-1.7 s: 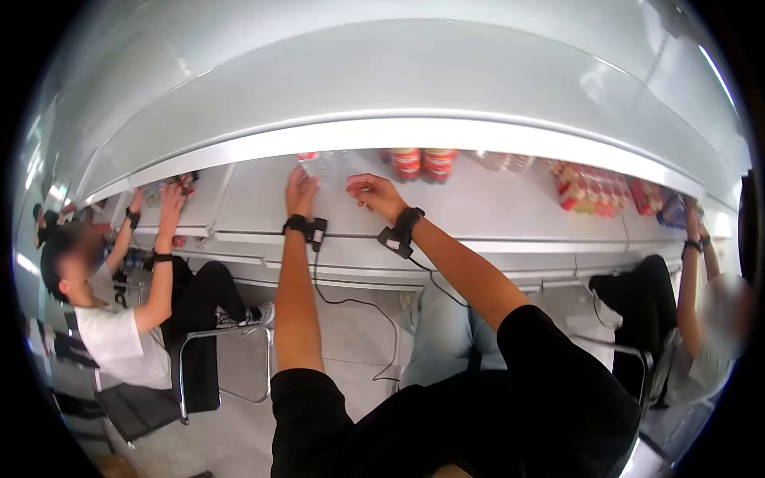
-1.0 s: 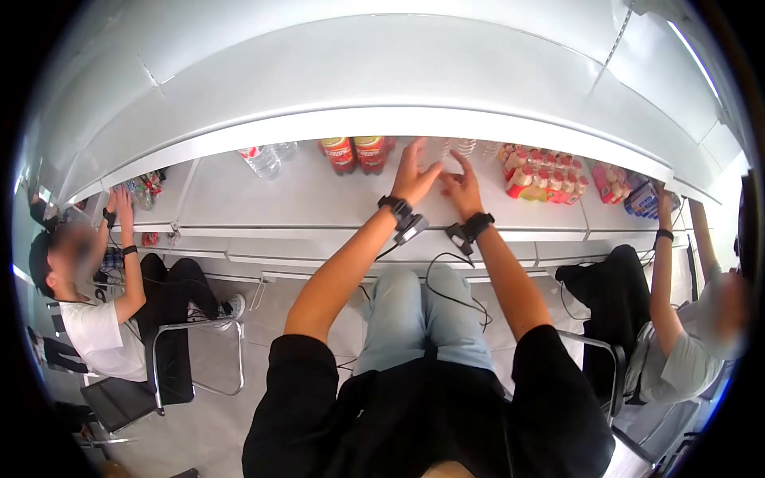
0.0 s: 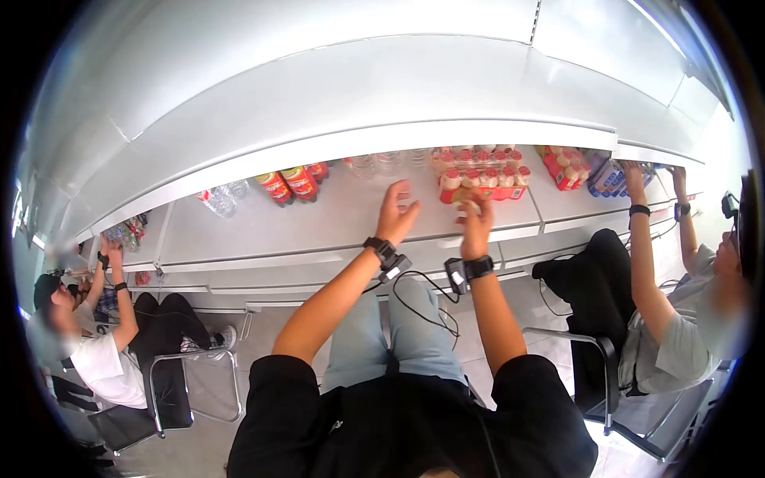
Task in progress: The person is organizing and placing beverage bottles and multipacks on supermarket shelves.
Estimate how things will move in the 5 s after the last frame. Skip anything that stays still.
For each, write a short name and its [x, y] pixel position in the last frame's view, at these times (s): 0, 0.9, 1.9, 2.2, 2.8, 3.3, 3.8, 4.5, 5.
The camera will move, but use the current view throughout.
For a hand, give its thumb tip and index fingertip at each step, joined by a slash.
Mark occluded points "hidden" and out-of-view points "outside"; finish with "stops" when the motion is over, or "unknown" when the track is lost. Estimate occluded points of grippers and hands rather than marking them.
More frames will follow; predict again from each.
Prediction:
red multipack of yogurt drinks: [484, 185] [482, 193] [608, 99] [597, 92] [568, 62] [544, 46] [544, 46] [553, 43] [572, 75]
left hand: [418, 206]/[407, 183] [456, 208]/[443, 188] [574, 73]/[552, 29] [549, 52]/[542, 40] outside outside [518, 16]/[502, 9] [554, 61]/[553, 50] [597, 61]/[601, 47]
right hand: [466, 204]/[472, 191] [513, 200]/[519, 187] [666, 170]/[674, 139] [637, 142]/[665, 116] [600, 90]/[614, 64] [562, 62]/[581, 53] [558, 54]/[573, 50] [550, 49]/[576, 45] [566, 49]/[590, 37]

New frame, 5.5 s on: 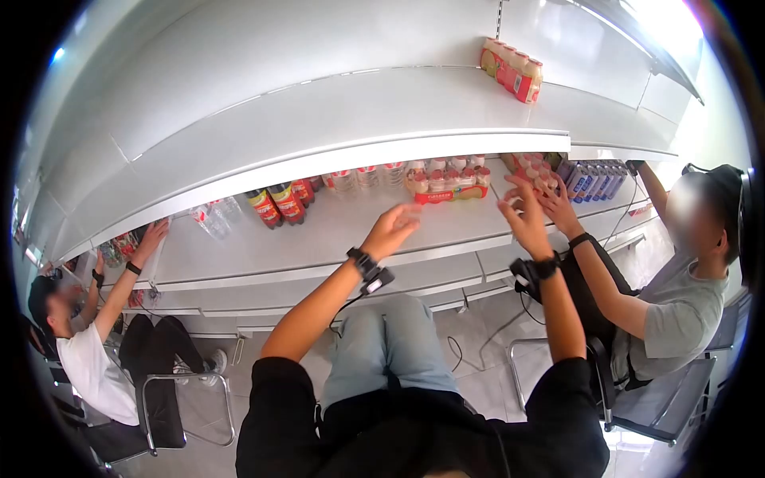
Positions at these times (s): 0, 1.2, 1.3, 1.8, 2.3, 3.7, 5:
red multipack of yogurt drinks: [449, 185] [496, 251] [517, 237] [541, 84] [531, 88] [536, 51] [536, 51]
white and orange cartoon drink multipack: [446, 165] [446, 165] [446, 165] [446, 165] [446, 165] [446, 165] [463, 190]
left hand: [416, 226]/[419, 209] [440, 245]/[433, 220] [446, 231]/[442, 196] [462, 89]/[459, 72] [516, 98]/[510, 74] [478, 245]/[498, 230] [411, 206]/[406, 190]
right hand: [501, 205]/[508, 181] [533, 278]/[544, 244] [570, 266]/[587, 228] [559, 82]/[568, 68] [541, 95]/[543, 61] [556, 182]/[558, 169] [474, 210]/[484, 187]

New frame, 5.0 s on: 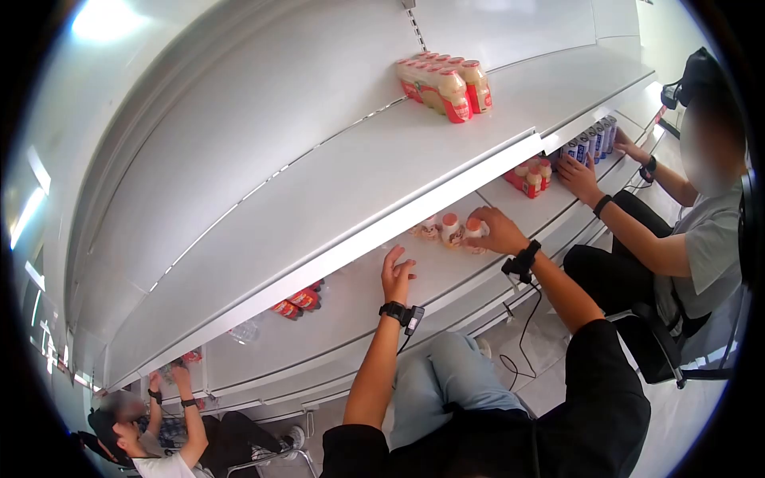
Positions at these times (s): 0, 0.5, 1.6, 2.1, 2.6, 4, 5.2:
white and orange cartoon drink multipack: [452, 231] [465, 250] [440, 113] [432, 113] [421, 100] [438, 74] [438, 74]
left hand: [409, 262]/[400, 247] [422, 282]/[406, 259] [453, 178]/[424, 106] [437, 145]/[404, 98] [423, 120]/[401, 91] [380, 288]/[383, 283] [378, 288]/[383, 285]
right hand: [471, 244]/[472, 216] [493, 248]/[493, 230] [460, 125]/[477, 83] [439, 127]/[426, 84] [429, 109]/[409, 72] [435, 272]/[432, 273] [416, 182]/[418, 174]

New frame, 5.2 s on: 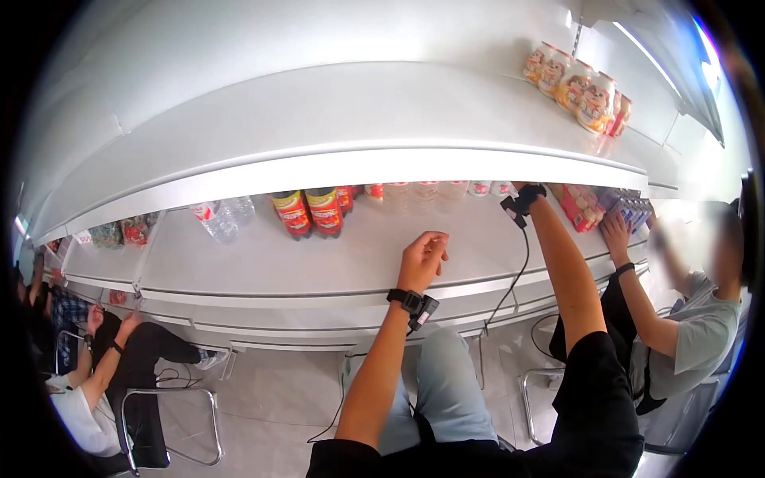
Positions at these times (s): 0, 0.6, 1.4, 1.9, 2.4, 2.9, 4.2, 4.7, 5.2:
white AD milk bottle with pink cap: hidden [511, 181] [613, 110] [534, 13] [517, 37] [520, 39] [532, 39] [523, 24] [521, 34]
left hand: [445, 242]/[448, 241] [447, 247]/[448, 242] [684, 112]/[608, 72] outside [525, 26]/[506, 10] [505, 44]/[498, 34] [509, 65]/[505, 45] [515, 68]/[509, 55] [573, 38]/[569, 35]
right hand: [503, 160]/[507, 154] [502, 185]/[513, 169] [697, 141]/[653, 87] outside [535, 21]/[525, 19] [543, 26]/[530, 24] [518, 66]/[512, 47] [521, 78]/[509, 65] [541, 48]/[527, 50]

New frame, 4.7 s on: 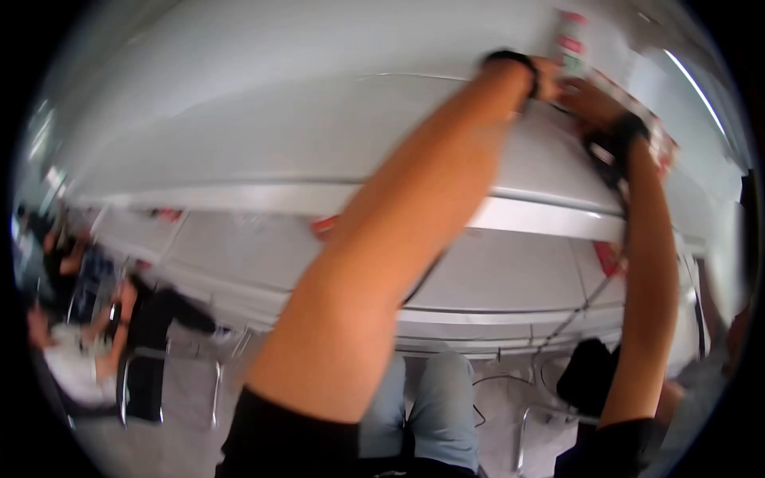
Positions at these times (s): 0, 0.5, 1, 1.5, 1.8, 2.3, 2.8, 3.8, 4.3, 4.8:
white AD milk bottle with pink cap: [571, 50] [568, 61] [565, 71] stops
white AD milk bottle with pink cap: hidden hidden [542, 221] [542, 221] [542, 221] [542, 221] [533, 221] hidden [642, 58] [606, 70]
left hand: [558, 98]/[554, 83] [616, 76]/[613, 71] [491, 335]/[493, 333] [428, 248]/[411, 228] [435, 255]/[436, 249] [438, 256]/[441, 251] [441, 255]/[442, 250] [619, 355]/[619, 281] [620, 40]/[604, 51] [587, 70]/[574, 66]
right hand: [563, 110]/[553, 94] [586, 80]/[571, 80] [515, 335]/[501, 327] [482, 284]/[478, 275] [521, 248]/[532, 236] [526, 218]/[544, 212] [519, 214]/[532, 203] [602, 392]/[601, 321] [626, 61]/[613, 74] [591, 94]/[590, 101]

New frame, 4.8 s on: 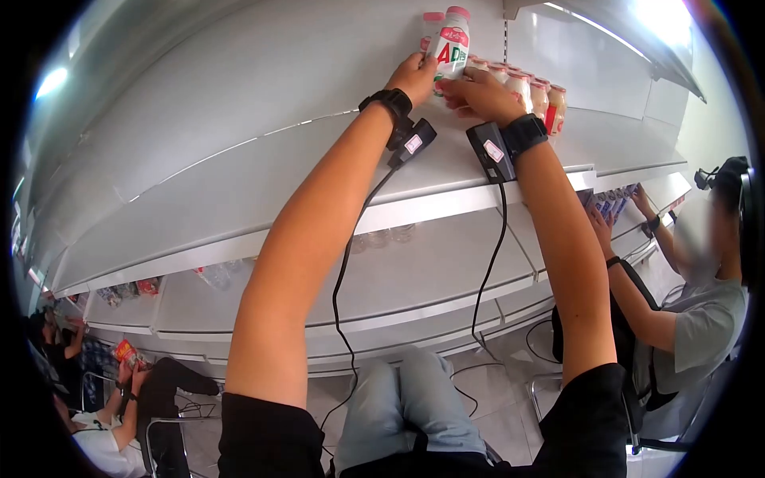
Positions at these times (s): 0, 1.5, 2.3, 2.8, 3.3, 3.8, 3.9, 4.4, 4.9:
white AD milk bottle with pink cap: [449, 53] [449, 65] stops
white AD milk bottle with pink cap: [477, 201] [477, 201] [477, 201] [476, 219] [474, 239] [472, 263] [475, 283] [492, 91] [465, 71]
left hand: [436, 60]/[431, 60] [419, 250]/[436, 226] [463, 241]/[459, 224] [461, 219]/[453, 209] [473, 214]/[464, 204] [467, 286]/[455, 261] [465, 307]/[452, 277] [492, 168]/[461, 116] [464, 90]/[448, 82]
right hand: [438, 82]/[446, 87] [446, 74]/[457, 68] [500, 231]/[491, 219] [487, 213]/[490, 204] [484, 213]/[488, 206] [477, 291]/[485, 263] [478, 308]/[488, 277] [535, 158]/[529, 119] [466, 111]/[474, 88]

